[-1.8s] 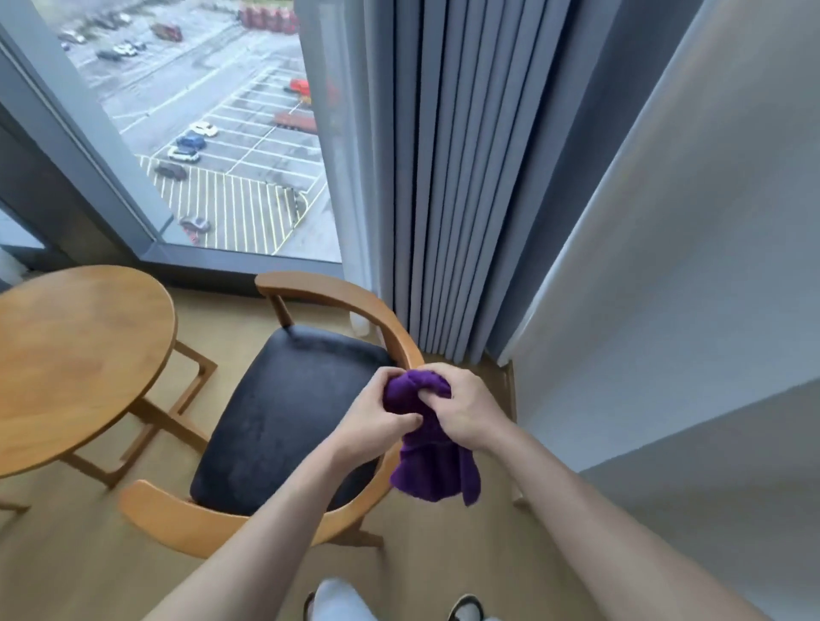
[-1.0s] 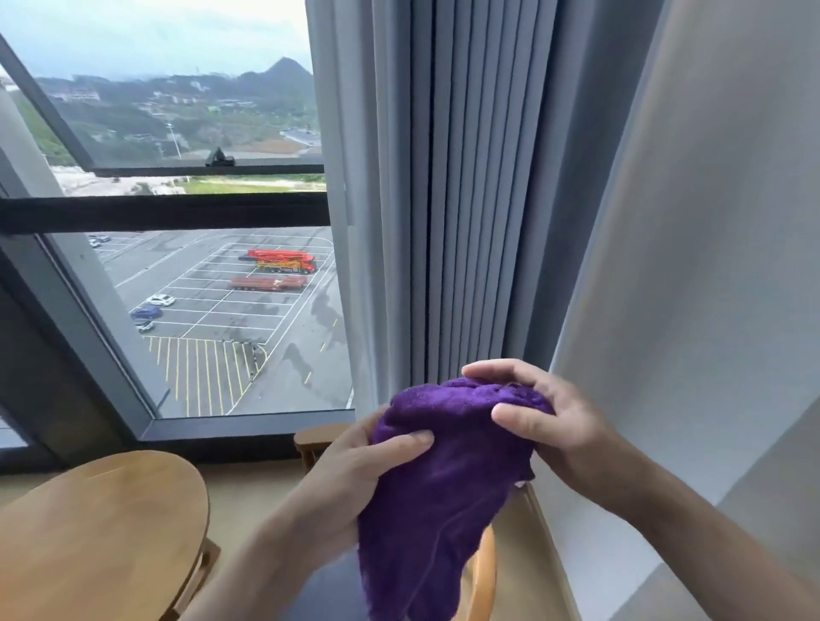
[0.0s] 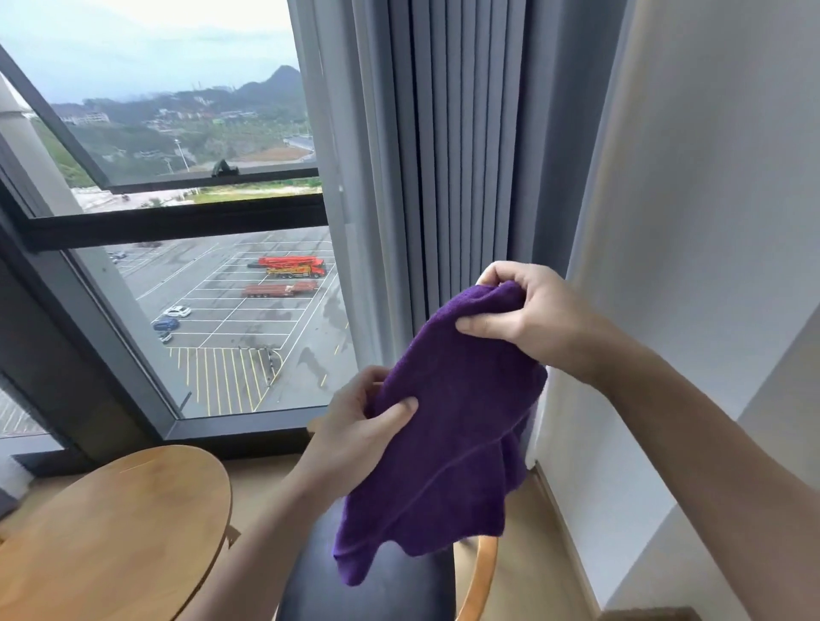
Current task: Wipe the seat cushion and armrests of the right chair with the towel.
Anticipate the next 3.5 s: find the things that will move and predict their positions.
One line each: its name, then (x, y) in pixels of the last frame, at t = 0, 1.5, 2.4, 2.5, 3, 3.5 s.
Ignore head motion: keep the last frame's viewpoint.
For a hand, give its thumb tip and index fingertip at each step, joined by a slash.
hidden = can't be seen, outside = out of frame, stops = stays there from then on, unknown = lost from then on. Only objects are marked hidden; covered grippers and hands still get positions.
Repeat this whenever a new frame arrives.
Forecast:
purple towel: (448, 429) (492, 438) (484, 359) (485, 374) (464, 453) (462, 452)
left hand: (416, 399)/(413, 386) (491, 409)/(492, 402) (507, 471)/(514, 450) (510, 444)/(511, 436) (483, 403)/(498, 384) (419, 378)/(421, 371)
right hand: (451, 319)/(476, 311) (486, 341)/(504, 350) (466, 174)/(483, 198) (491, 206)/(490, 224) (522, 393)/(479, 394) (525, 392)/(515, 398)

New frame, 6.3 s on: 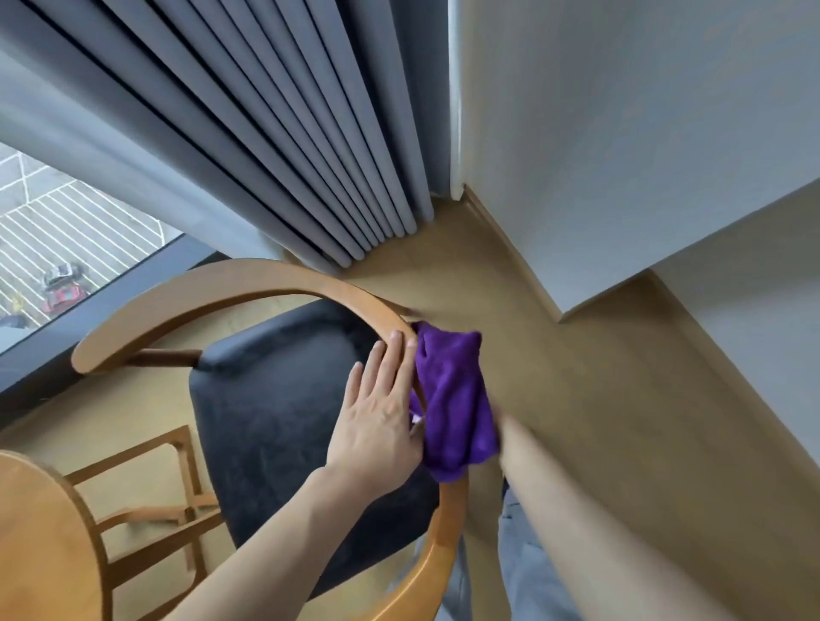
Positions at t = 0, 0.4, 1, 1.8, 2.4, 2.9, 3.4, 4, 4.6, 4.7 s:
purple towel: hidden hidden (431, 561) outside outside outside (401, 605) (421, 406) (341, 314) (313, 296)
left hand: (426, 411)/(411, 334) (434, 407)/(407, 333) (440, 409)/(409, 332) outside outside outside outside/(377, 613) (430, 476)/(406, 413) (348, 339)/(317, 306) (324, 316)/(292, 292)

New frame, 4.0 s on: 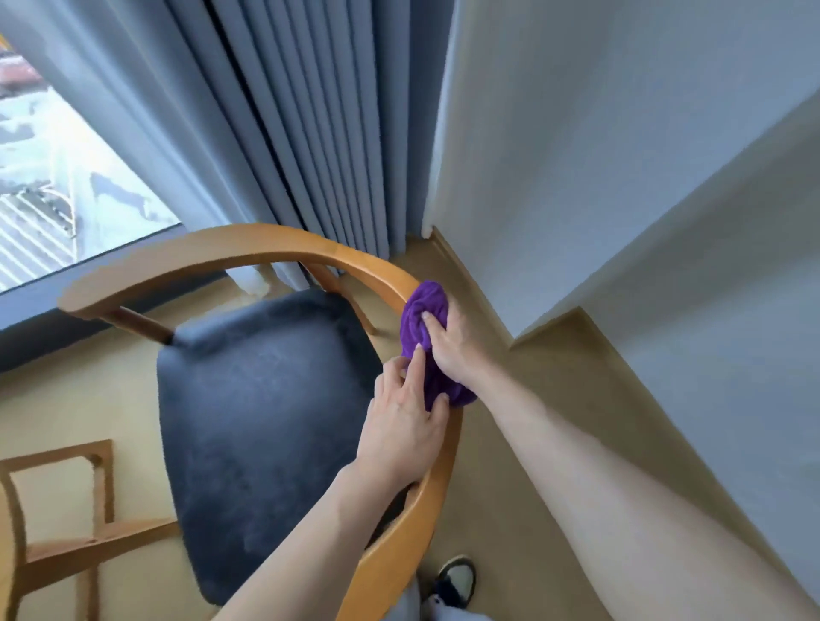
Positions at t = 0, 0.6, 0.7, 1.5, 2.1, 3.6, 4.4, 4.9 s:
purple towel: (429, 339) (356, 272) (330, 257) (118, 270) (321, 256) (278, 547) outside (388, 585)
left hand: (440, 390)/(420, 340) (369, 283)/(338, 260) (346, 265)/(314, 248) (167, 263)/(119, 263) (305, 513)/(293, 504) (312, 593)/(296, 601) outside outside
right hand: (425, 310)/(425, 300) (338, 253)/(336, 248) (313, 246)/(310, 244) (94, 261)/(122, 271) (301, 235)/(300, 233) (262, 547)/(257, 550) outside (453, 600)/(368, 574)

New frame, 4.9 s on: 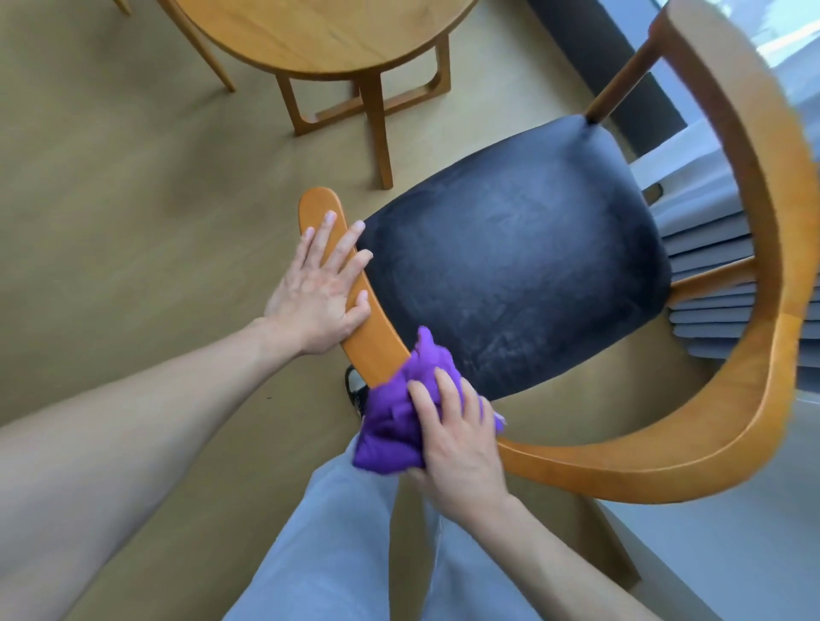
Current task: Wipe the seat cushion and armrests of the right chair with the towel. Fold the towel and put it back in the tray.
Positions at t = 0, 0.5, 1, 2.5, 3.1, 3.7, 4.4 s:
purple towel: (410, 410) (471, 449) (521, 531) hidden hidden hidden hidden
right hand: (405, 477)/(419, 390) (481, 522)/(461, 433) (576, 580)/(455, 373) unknown

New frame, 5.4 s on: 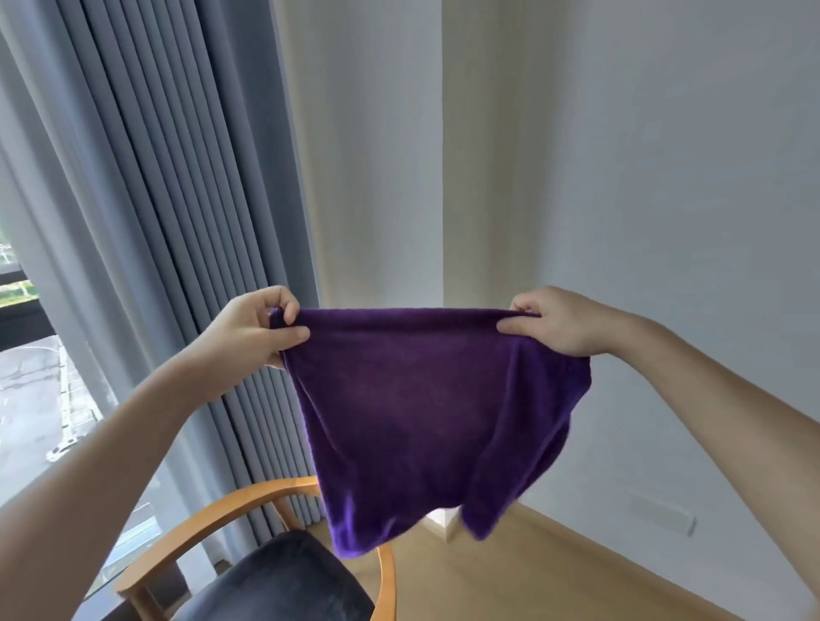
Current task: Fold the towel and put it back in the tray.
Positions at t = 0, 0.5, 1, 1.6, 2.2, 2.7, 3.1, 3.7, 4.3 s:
purple towel: (423, 410) (546, 500) outside hidden hidden hidden hidden hidden hidden
left hand: (308, 335)/(293, 327) (494, 387)/(535, 368) outside unknown
right hand: (494, 323)/(521, 338) (616, 383)/(598, 382) outside unknown

